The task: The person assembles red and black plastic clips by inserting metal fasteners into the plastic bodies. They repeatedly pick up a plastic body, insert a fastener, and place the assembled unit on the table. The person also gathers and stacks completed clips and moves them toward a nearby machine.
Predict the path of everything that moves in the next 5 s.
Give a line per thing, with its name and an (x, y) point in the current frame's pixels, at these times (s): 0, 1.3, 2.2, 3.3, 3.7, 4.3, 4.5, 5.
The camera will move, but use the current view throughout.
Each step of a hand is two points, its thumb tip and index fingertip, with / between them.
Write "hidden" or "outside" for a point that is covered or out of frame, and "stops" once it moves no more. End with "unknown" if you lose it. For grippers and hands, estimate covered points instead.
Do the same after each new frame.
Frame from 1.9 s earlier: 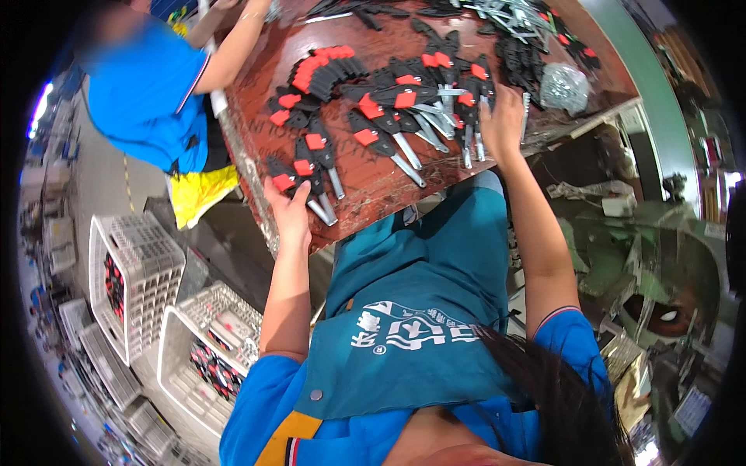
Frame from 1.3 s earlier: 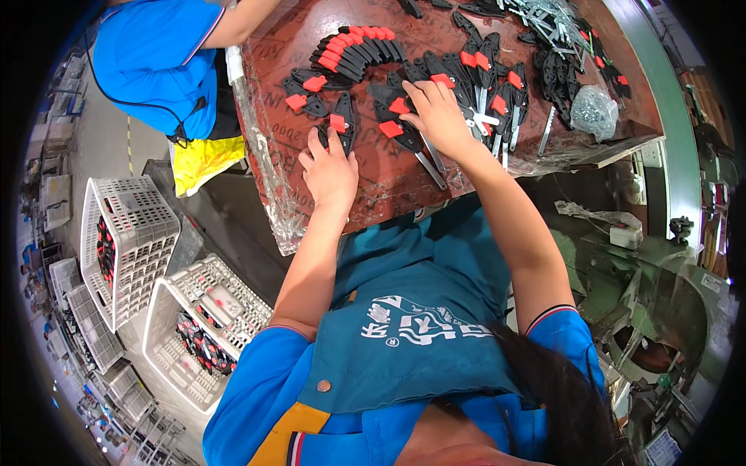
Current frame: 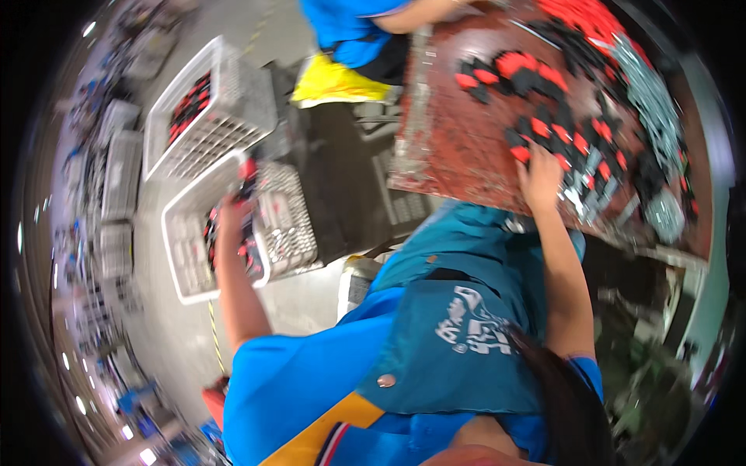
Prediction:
bunch of red and black clips with metal strips: (520, 149) (497, 140) (494, 142) (347, 146) (219, 227) hidden hidden hidden
bunch of red and black clips with metal strips: hidden hidden (534, 139) (532, 151) (532, 151) (532, 150) (529, 160) (524, 155)
left hand: (252, 205)/(241, 194) (507, 129)/(510, 125) (506, 129)/(502, 121) (350, 122)/(354, 124) (211, 197)/(194, 204) (476, 151)/(482, 128) (517, 140)/(528, 127) (502, 154)/(509, 135)
right hand: (517, 163)/(530, 141) (536, 154)/(567, 132) (512, 149)/(549, 138) (569, 158)/(596, 155) (560, 142)/(578, 134) (528, 170)/(547, 153) (521, 186)/(544, 161) (533, 181)/(554, 159)

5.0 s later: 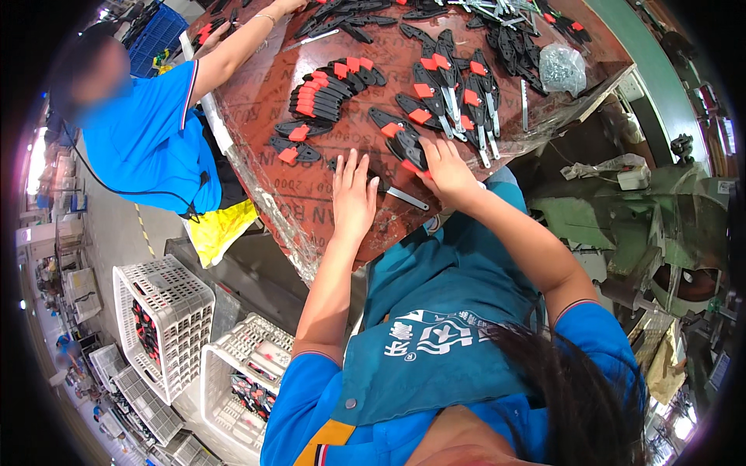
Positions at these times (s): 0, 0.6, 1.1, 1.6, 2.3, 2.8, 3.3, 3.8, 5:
bunch of red and black clips with metal strips: (394, 161) (366, 166) (345, 169) (241, 364) hidden hidden hidden hidden hidden
bunch of red and black clips with metal strips: (425, 105) (425, 105) (425, 105) (425, 105) (425, 105) (428, 100) (424, 104) (410, 116) hidden
bunch of red and black clips with metal strips: hidden hidden (476, 110) (476, 110) (476, 110) (476, 110) (476, 110) (476, 110) (441, 87)
left hand: (375, 180)/(366, 158) (322, 184)/(323, 179) (355, 162)/(355, 160) (213, 373)/(217, 357) (324, 215)/(294, 193) (405, 107)/(389, 102) (388, 114)/(387, 113) (401, 127)/(401, 127) (227, 376)/(230, 383)
right hand: (421, 174)/(421, 139) (373, 167)/(375, 137) (363, 178)/(362, 152) (405, 130)/(413, 105) (429, 67)/(452, 56) (419, 76)/(437, 61) (411, 104)/(426, 76) (409, 137)/(411, 112) (426, 89)/(431, 67)

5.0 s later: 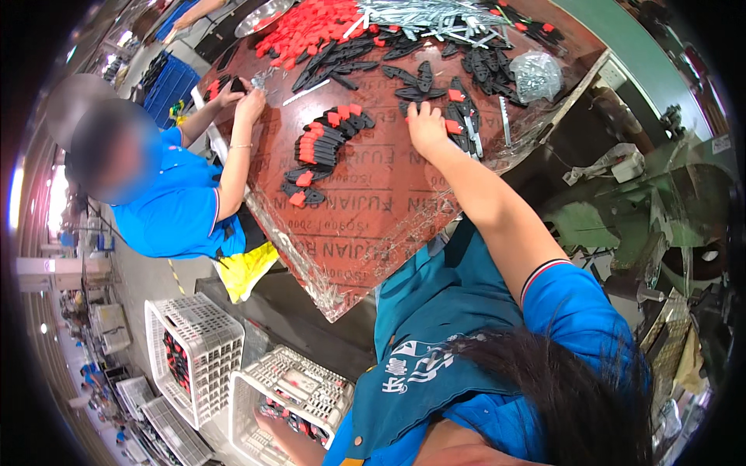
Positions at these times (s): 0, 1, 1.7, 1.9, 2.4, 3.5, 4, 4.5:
bunch of red and black clips with metal strips: (429, 120) (437, 165) (267, 347) (257, 422) hidden hidden hidden hidden
bunch of red and black clips with metal strips: (459, 114) (459, 114) (458, 127) (459, 124) (456, 133) (263, 412) hidden hidden
pile of black plastic clip bodies: (490, 72) (490, 72) (490, 72) (490, 72) (490, 72) (490, 72) (490, 72) (462, 70)
left hand: (254, 400)/(257, 408) (420, 199)/(417, 190) (239, 357)/(249, 343) (243, 426)/(245, 418) (229, 351)/(215, 367) (254, 416)/(260, 398) (307, 232)/(280, 228) (312, 245)/(289, 236)
right hand: (417, 124)/(418, 103) (439, 180)/(430, 142) (446, 106)/(465, 86) (454, 109)/(470, 96) (455, 135)/(461, 114) (409, 256)/(399, 241) (444, 123)/(454, 105) (452, 67)/(472, 58)

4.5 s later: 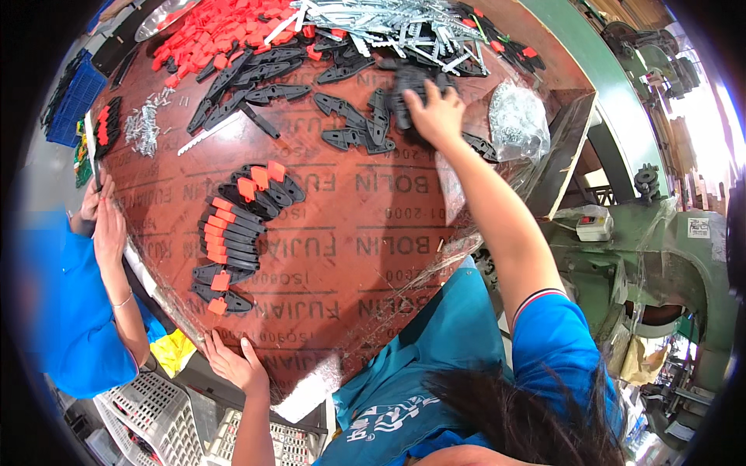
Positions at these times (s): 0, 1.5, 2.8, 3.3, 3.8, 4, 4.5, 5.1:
pile of black plastic clip bodies: (420, 99) (221, 128) stops
bunch of silver metal strips: hidden (403, 31) (387, 29) (426, 72) (399, 117) stops
bunch of silver metal strips: hidden hidden hidden (393, 17) (394, 27) (390, 18) (404, 64) (404, 94)
left hand: (242, 339)/(213, 331) (246, 338)/(217, 329) (249, 350)/(219, 337) (248, 346)/(219, 334) (247, 353)/(217, 342) (250, 348)/(220, 337) (249, 341)/(222, 328) (246, 340)/(220, 328)
right hand: (407, 94)/(432, 80) (331, 145)/(324, 120) (380, 36)/(382, 17) (412, 71)/(416, 47) (360, 37)/(372, 7) (374, 45)/(384, 22) (424, 84)/(418, 74) (444, 107)/(438, 92)

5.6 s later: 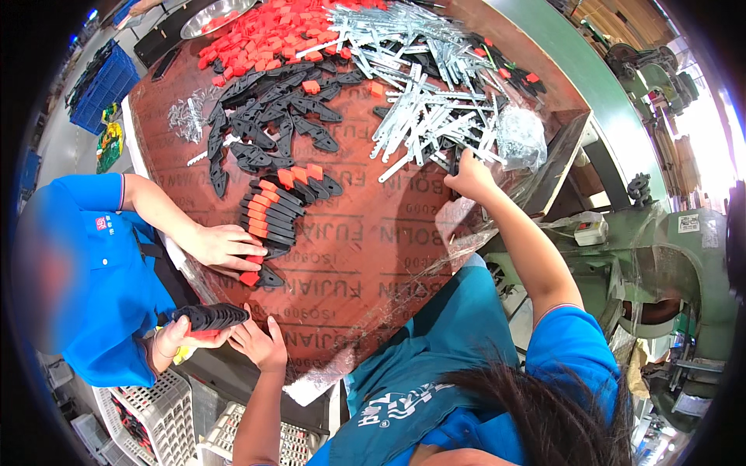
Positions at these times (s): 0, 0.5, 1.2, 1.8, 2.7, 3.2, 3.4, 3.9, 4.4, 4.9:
right hand: (447, 175)/(465, 160) (419, 101)/(427, 85) (503, 105)/(493, 89) (420, 68)/(421, 44) (471, 90)/(485, 78) (482, 109)/(496, 101) (488, 85)/(501, 89) (464, 117)/(468, 109) (455, 63)/(461, 63) (465, 146)/(458, 116)

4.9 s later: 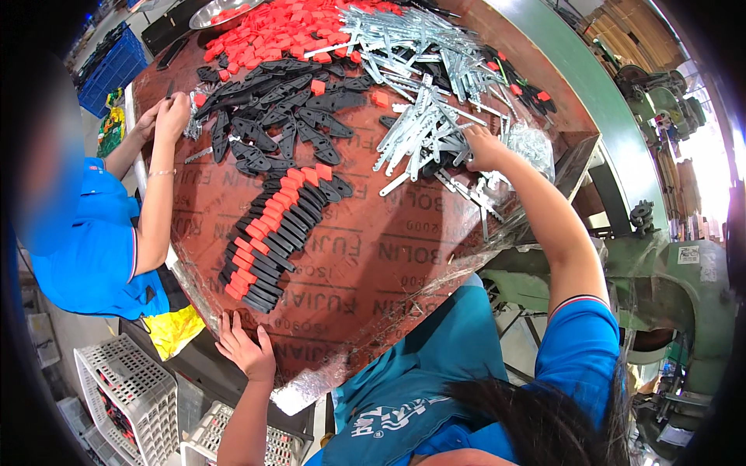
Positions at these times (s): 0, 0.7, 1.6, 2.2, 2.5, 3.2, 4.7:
bunch of silver metal strips: (420, 128) (420, 128) (420, 128) (420, 128) (420, 128) (451, 150) (437, 143)
handful of black plastic clip bodies: (449, 157) (449, 161) (453, 156) (436, 160) (352, 97) (332, 102) (322, 112)
right hand: (470, 163)/(465, 132) (475, 156)/(483, 151) (461, 154)/(477, 141) (448, 170)/(446, 154) (364, 106)/(374, 103) (424, 153)/(416, 129) (335, 117)/(338, 92)

